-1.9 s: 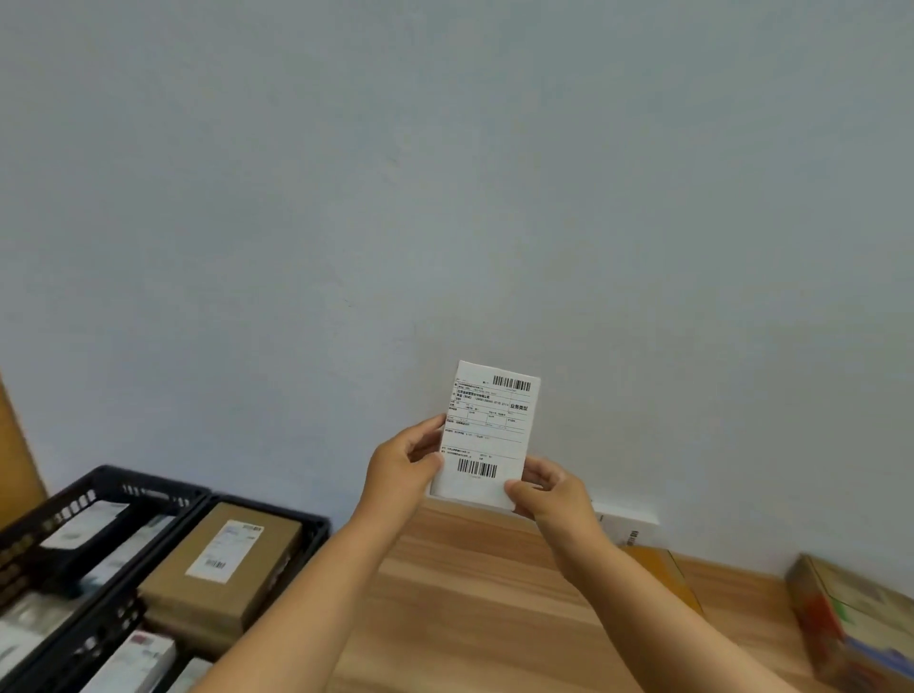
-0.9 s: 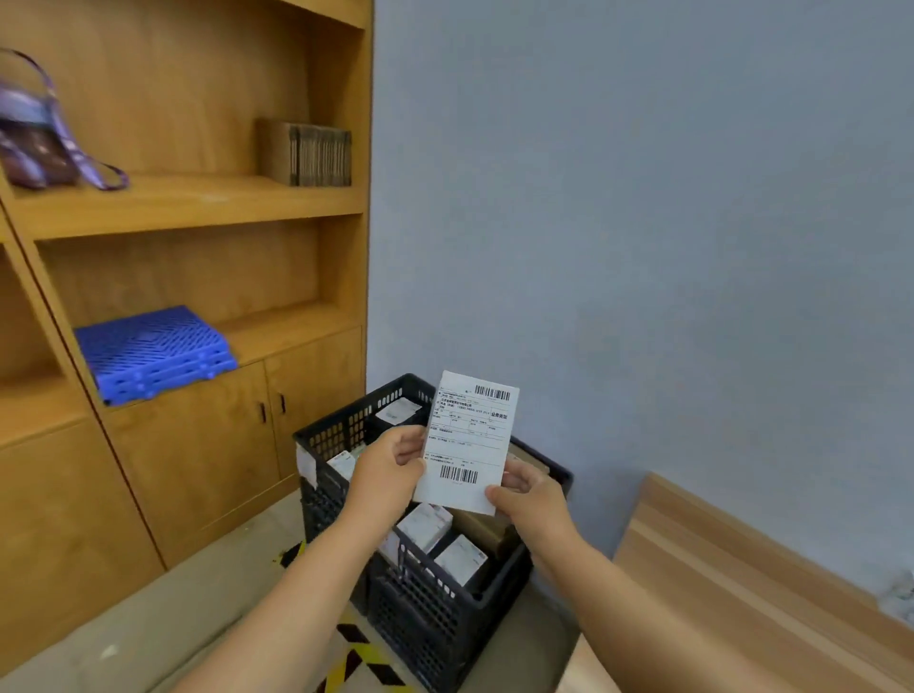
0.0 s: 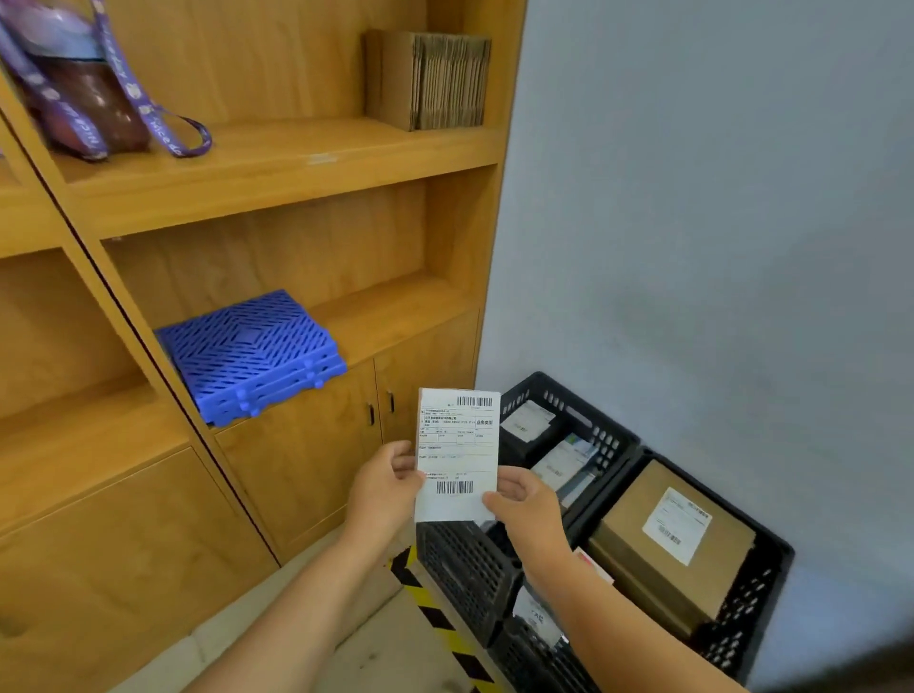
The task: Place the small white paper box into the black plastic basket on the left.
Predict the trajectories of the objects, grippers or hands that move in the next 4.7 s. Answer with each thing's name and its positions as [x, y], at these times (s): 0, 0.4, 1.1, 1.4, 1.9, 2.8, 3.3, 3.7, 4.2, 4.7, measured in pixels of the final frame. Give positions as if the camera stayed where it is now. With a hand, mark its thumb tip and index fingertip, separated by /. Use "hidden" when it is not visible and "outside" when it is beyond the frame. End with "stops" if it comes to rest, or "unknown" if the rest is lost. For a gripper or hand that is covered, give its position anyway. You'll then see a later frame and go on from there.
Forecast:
small white box with shipping label: [457, 454] [464, 386] [497, 366] [493, 388] [485, 459] [466, 476] [468, 484] [473, 470] stops
left hand: [419, 470]/[417, 444] [436, 395]/[439, 382] [479, 370]/[482, 365] [476, 395]/[477, 387] [459, 448]/[466, 437] [452, 483]/[469, 471] [450, 477]/[466, 476] [448, 466]/[467, 463] [485, 418]/[495, 422] [623, 472]/[645, 463]
right hand: [487, 498]/[487, 476] [485, 417]/[485, 406] [468, 383]/[523, 386] [467, 394]/[508, 415] [474, 473]/[515, 466] [469, 500]/[496, 471] [468, 522]/[493, 501] [487, 498]/[508, 471] [525, 461]/[552, 444] [666, 528]/[712, 509]

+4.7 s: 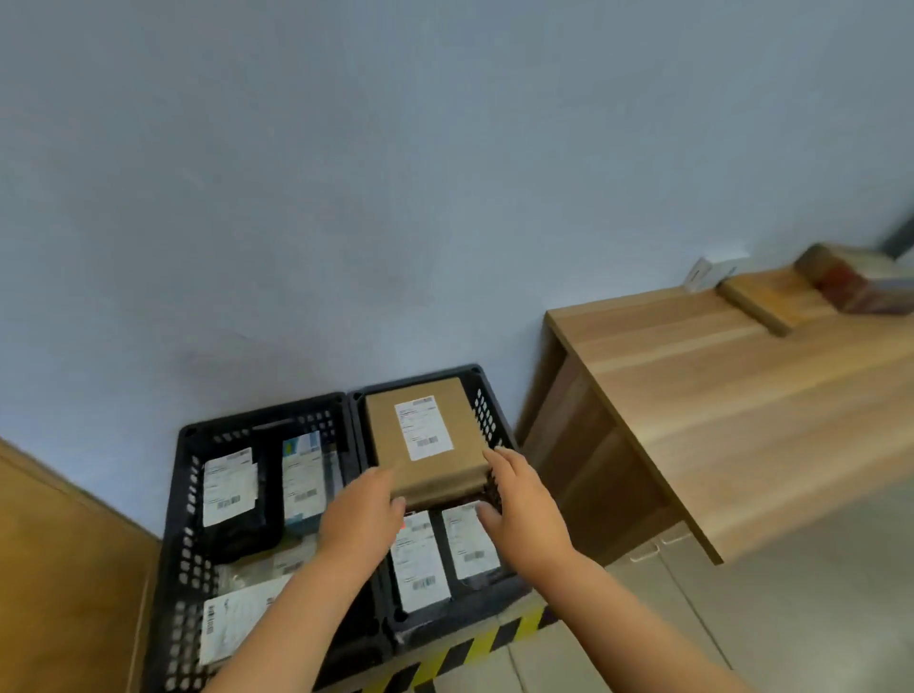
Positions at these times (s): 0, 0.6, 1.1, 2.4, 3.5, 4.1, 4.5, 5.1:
small white box with shipping label: [715, 272] [715, 272] [715, 272] [721, 268] [736, 263] [761, 215] [752, 208] [745, 231]
left hand: [401, 487]/[404, 452] [738, 437]/[716, 389] [829, 342]/[813, 323] [765, 283]/[743, 269] [804, 273]/[782, 258] [808, 238]/[786, 201] [802, 236]/[806, 182] [823, 263]/[819, 218]
right hand: [476, 497]/[483, 440] [827, 467]/[829, 416] [905, 380]/[897, 343] [761, 262]/[747, 248] [799, 248]/[789, 248] [847, 208]/[831, 205] [853, 200]/[836, 196] [853, 223]/[843, 218]

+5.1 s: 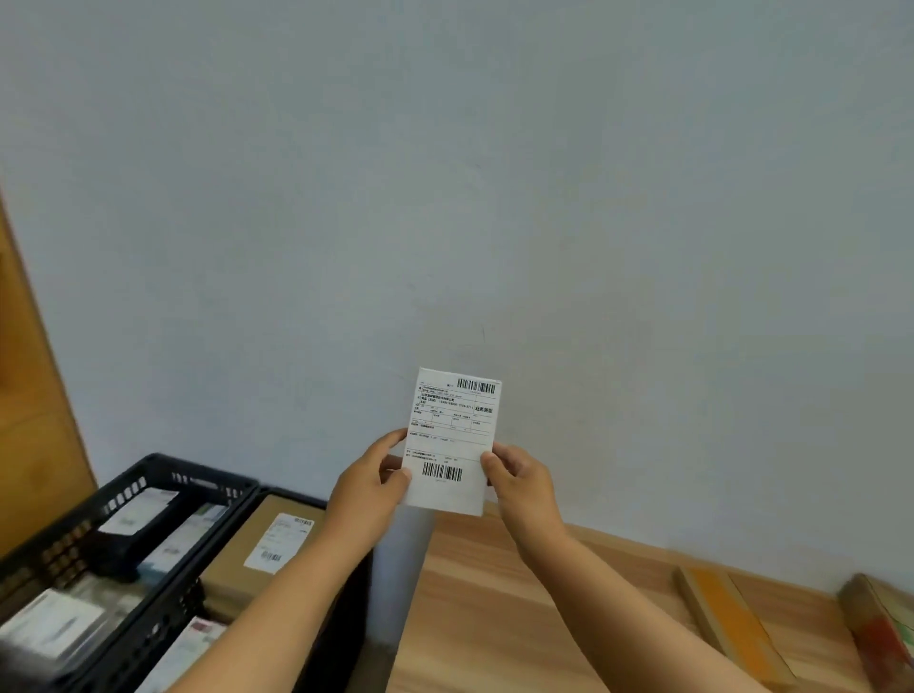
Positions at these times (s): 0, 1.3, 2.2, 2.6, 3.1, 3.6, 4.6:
small white box with shipping label: [451, 440] outside outside outside [4, 535] [9, 585] [25, 608]
left hand: [403, 470]/[413, 427] outside outside outside outside outside/[1, 587] outside/[21, 601]
right hand: [486, 455]/[472, 445] outside outside outside outside/[56, 537] [8, 629]/[67, 576] [1, 670]/[73, 615]

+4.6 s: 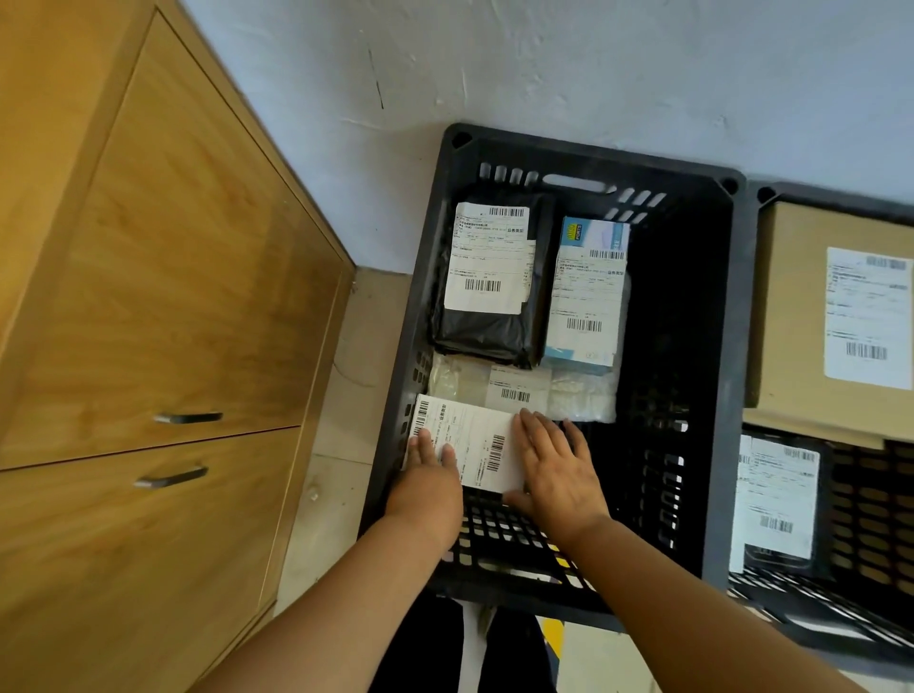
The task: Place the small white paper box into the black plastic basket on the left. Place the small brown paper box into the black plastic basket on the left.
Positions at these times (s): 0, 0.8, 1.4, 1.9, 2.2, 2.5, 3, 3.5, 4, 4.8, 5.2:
left hand: [427, 500]/[444, 430] [552, 487]/[551, 443] unknown
right hand: [509, 529]/[526, 435] [693, 539]/[746, 441] unknown

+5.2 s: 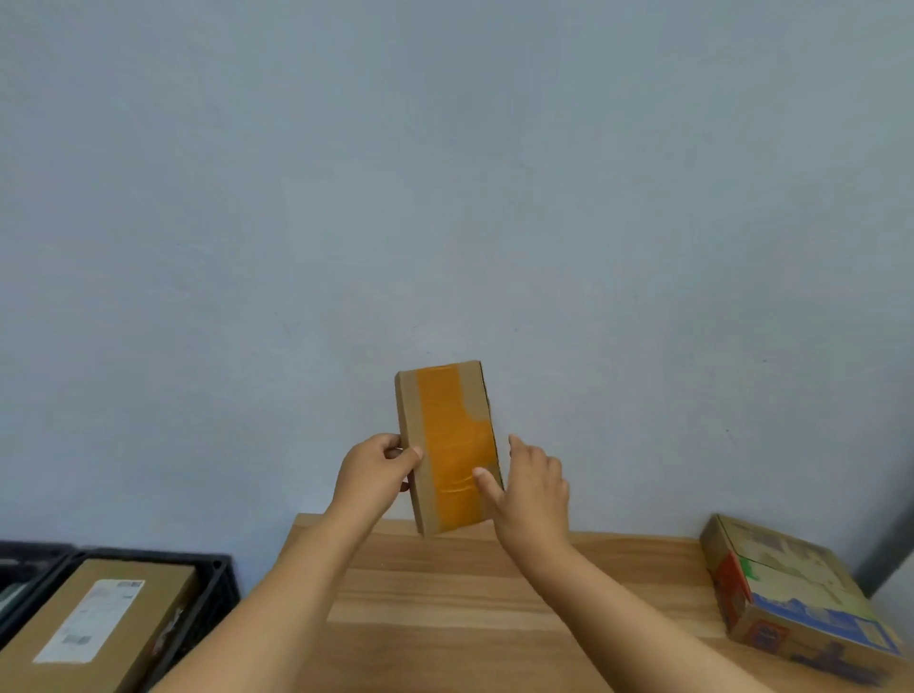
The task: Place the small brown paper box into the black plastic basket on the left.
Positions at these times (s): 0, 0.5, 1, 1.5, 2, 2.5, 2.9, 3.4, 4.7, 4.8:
small brown box with orange tape: [448, 447] [442, 367] [440, 357] [465, 389] [474, 384] [412, 406] [282, 477] outside outside outside
left hand: [416, 442]/[414, 437] [382, 365]/[391, 343] [400, 356]/[394, 305] [437, 341]/[455, 264] [439, 380]/[453, 368] [380, 436]/[382, 408] [187, 553]/[194, 512] outside outside outside
right hand: [475, 461]/[514, 427] [491, 364]/[472, 388] [479, 377]/[480, 343] [502, 371]/[512, 333] [526, 369]/[567, 285] [458, 452]/[466, 411] [305, 539]/[313, 495] outside outside outside

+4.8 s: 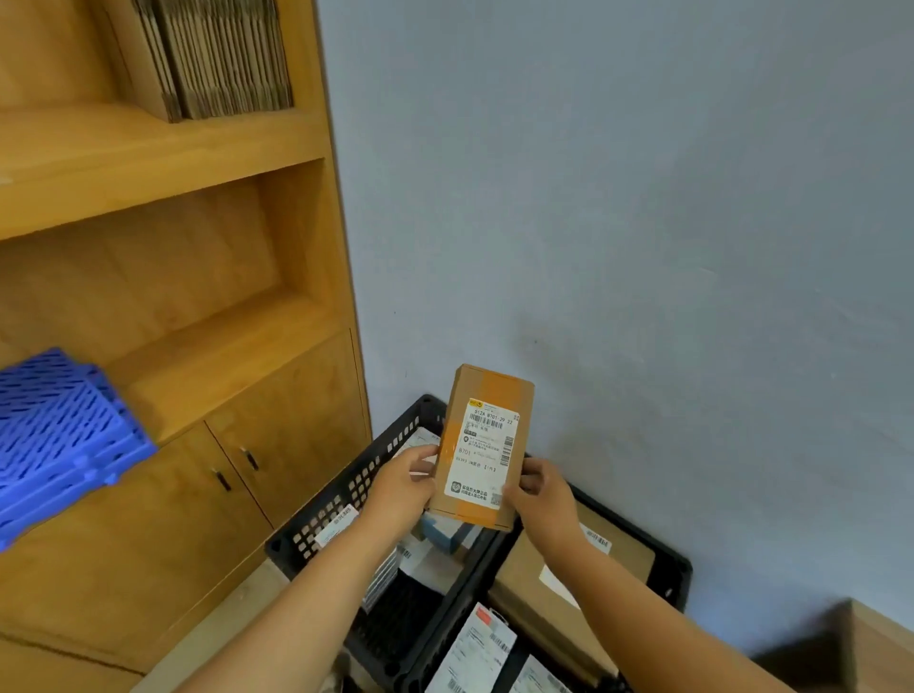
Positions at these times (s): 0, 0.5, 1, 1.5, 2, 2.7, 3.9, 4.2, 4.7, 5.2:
small brown box with orange tape: [483, 447] [469, 449] [449, 494] [460, 482] [453, 482] stops
left hand: [433, 478]/[438, 445] [423, 442]/[435, 423] [419, 490]/[429, 481] [433, 474]/[446, 466] [402, 485]/[441, 465] [402, 488]/[440, 464] [390, 476]/[422, 447] [388, 476]/[424, 449] [460, 524]/[501, 492] outside
right hand: [505, 482]/[516, 462] [461, 473]/[487, 463] [417, 516]/[459, 494] [443, 505]/[467, 477] [437, 504]/[457, 475] [442, 500]/[472, 480] [430, 541]/[442, 510] [449, 517]/[447, 480] [485, 595]/[509, 542] outside

